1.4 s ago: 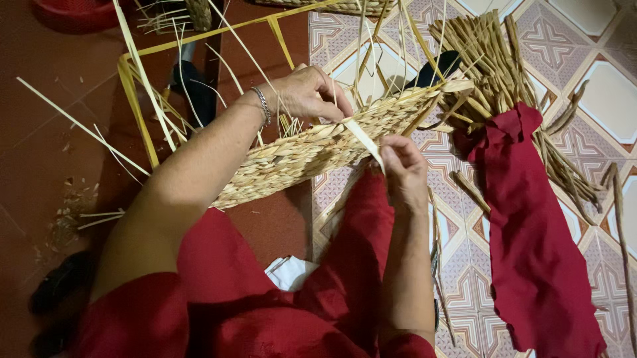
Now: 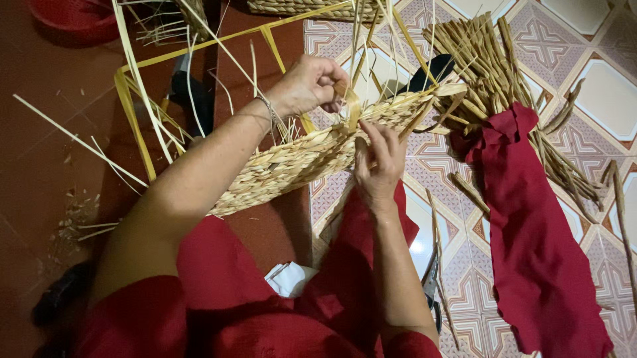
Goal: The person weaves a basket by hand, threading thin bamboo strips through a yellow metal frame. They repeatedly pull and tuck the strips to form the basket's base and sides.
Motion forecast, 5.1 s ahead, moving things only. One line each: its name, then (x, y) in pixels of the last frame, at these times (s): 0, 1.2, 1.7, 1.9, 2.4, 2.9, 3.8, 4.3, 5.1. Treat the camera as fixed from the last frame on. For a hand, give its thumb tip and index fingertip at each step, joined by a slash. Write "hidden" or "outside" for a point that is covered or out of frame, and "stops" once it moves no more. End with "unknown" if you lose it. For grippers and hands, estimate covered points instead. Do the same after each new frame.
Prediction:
woven basket with yellow metal frame: (281, 119) (281, 117) (278, 119) (278, 118) (278, 122) (282, 119) (285, 128) (248, 139) (235, 153)
flat pale weaving strip: (352, 107) (353, 116) (355, 118) (355, 127) (366, 141) (371, 148) (322, 211) stops
long flat tan fiber strip: (451, 89) (451, 89) (451, 89) (451, 89) (451, 89) (451, 89) (451, 89) (423, 171) (471, 225)
left hand: (344, 88)/(358, 83) (353, 102)/(364, 107) (352, 119)/(361, 113) (359, 98)/(366, 109) (367, 94)/(363, 107) (321, 84)/(328, 59) (164, 152)/(177, 153) (125, 134)/(140, 140) (121, 157)/(138, 171)
right hand: (361, 139)/(365, 122) (358, 128)/(362, 124) (364, 138)/(368, 143) (376, 138)/(378, 143) (387, 146)/(391, 155) (398, 157)/(402, 152) (404, 127)/(404, 117) (424, 189)/(424, 184) (492, 236)/(507, 235)

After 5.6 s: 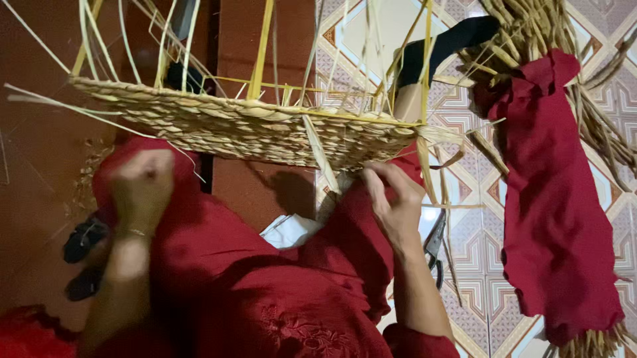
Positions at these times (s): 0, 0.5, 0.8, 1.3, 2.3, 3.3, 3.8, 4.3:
woven basket with yellow metal frame: (254, 99) (263, 92) (271, 90) (277, 92) (262, 84) (268, 74) (273, 77) (268, 79)
flat pale weaving strip: (320, 154) (317, 154) (320, 132) (331, 135) (328, 104) (327, 92) (330, 91) (321, 95)
left hand: (166, 148)/(165, 146) (293, 114)/(303, 99) (314, 103)/(308, 91) (316, 96)/(306, 94) (327, 97)/(335, 84) (334, 90)/(341, 89) (335, 99)/(332, 91) (324, 108)/(338, 104)
right hand: (369, 171)/(368, 165) (354, 144)/(352, 149) (328, 148)/(334, 153) (341, 154)/(345, 161) (341, 106)/(358, 94) (332, 133)/(331, 113) (334, 134)/(335, 113) (329, 124)/(336, 118)

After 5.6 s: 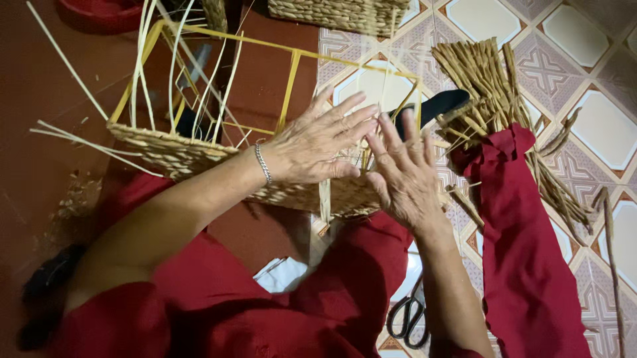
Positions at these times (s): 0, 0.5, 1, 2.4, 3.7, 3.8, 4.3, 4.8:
woven basket with yellow metal frame: (269, 134) (266, 130) (265, 127) (261, 169) (270, 140) (270, 141) (273, 136) (273, 136)
left hand: (358, 175)/(375, 120) (363, 180)/(363, 124) (360, 171)/(364, 121) (309, 231)/(301, 225) (316, 172)/(307, 164) (309, 170)/(301, 168) (311, 173)/(325, 168) (327, 166)/(336, 147)
right hand: (366, 171)/(368, 131) (359, 177)/(367, 134) (354, 180)/(367, 132) (382, 235)/(390, 222) (332, 222)/(325, 209) (327, 220)/(324, 211) (328, 215)/(333, 209) (346, 217)/(347, 214)

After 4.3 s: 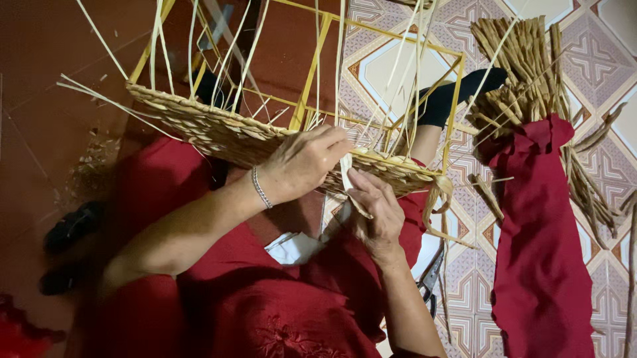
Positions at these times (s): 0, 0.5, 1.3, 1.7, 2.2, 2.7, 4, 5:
flat pale weaving strip: (347, 177) (353, 180) (363, 151) (363, 140) (364, 143) (361, 141) (364, 170) (378, 153)
left hand: (333, 149)/(347, 145) (350, 144)/(361, 124) (365, 139)/(366, 139) (357, 125)/(370, 129) (357, 138)/(365, 138) (352, 140)/(359, 134) (365, 132)/(344, 141) (348, 141)/(363, 139)
right hand: (347, 194)/(353, 189) (365, 198)/(366, 195) (376, 150)/(392, 149) (360, 176)/(362, 162) (358, 173)/(364, 155) (356, 174)/(363, 156) (367, 180)/(373, 186) (388, 165)/(388, 166)

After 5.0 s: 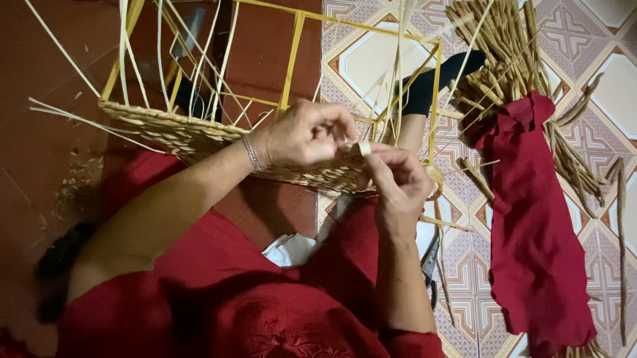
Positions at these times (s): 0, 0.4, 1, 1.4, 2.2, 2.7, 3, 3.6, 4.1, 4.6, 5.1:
flat pale weaving strip: (364, 148) (361, 126) (360, 129) (354, 146) (351, 148) (352, 149) (353, 152) (354, 152) (364, 159) (365, 157) (365, 168)
left hand: (334, 138)/(348, 135) (345, 140)/(357, 134) (361, 126)/(352, 123) (355, 128)/(359, 131) (357, 143)/(359, 145) (351, 145)/(361, 147) (363, 151)/(360, 144) (371, 128)/(356, 131) (365, 117)/(357, 127) (359, 122)/(351, 131) (346, 114)/(352, 117)
right hand: (376, 159)/(376, 160) (377, 137)/(373, 134) (362, 181)/(366, 166) (356, 174)/(363, 157) (357, 172)/(366, 154) (363, 169)/(372, 158) (364, 161)/(372, 159) (360, 157)/(365, 168) (367, 172)/(374, 175) (371, 165)/(378, 186) (379, 191)/(374, 203)

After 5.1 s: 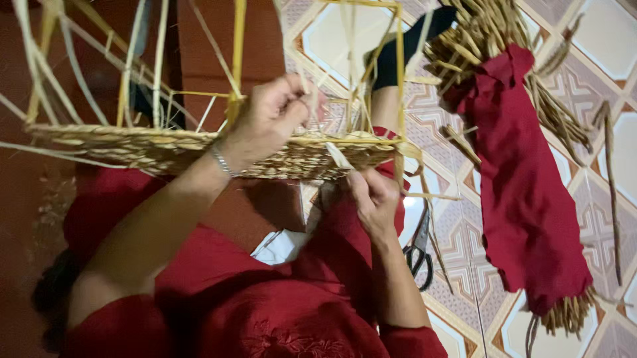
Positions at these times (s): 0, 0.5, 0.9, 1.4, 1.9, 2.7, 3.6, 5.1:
woven basket with yellow metal frame: (219, 109) (222, 109) (217, 107) (218, 98) (219, 101) (257, 113) (224, 115) (228, 103)
long flat tan fiber strip: (410, 154) (420, 160) (377, 182) (471, 165) (462, 148) (432, 150) stops
thin dried plant stalk: (433, 229) (433, 229) (433, 229) (433, 229) (433, 229) (425, 219) (353, 246) (351, 173)
left hand: (309, 101)/(317, 102) (298, 93)/(299, 100) (292, 86)/(293, 94) (283, 88)/(285, 93) (277, 93)/(279, 97) (222, 91)/(226, 95) (353, 256)/(358, 223) (321, 126)/(319, 113)
right hand: (359, 175)/(356, 188) (422, 161)/(433, 161) (358, 212)/(372, 195) (416, 166)/(409, 154) (446, 142)/(436, 147) (411, 188)/(413, 189) (367, 257)/(371, 256) (344, 181)/(351, 169)

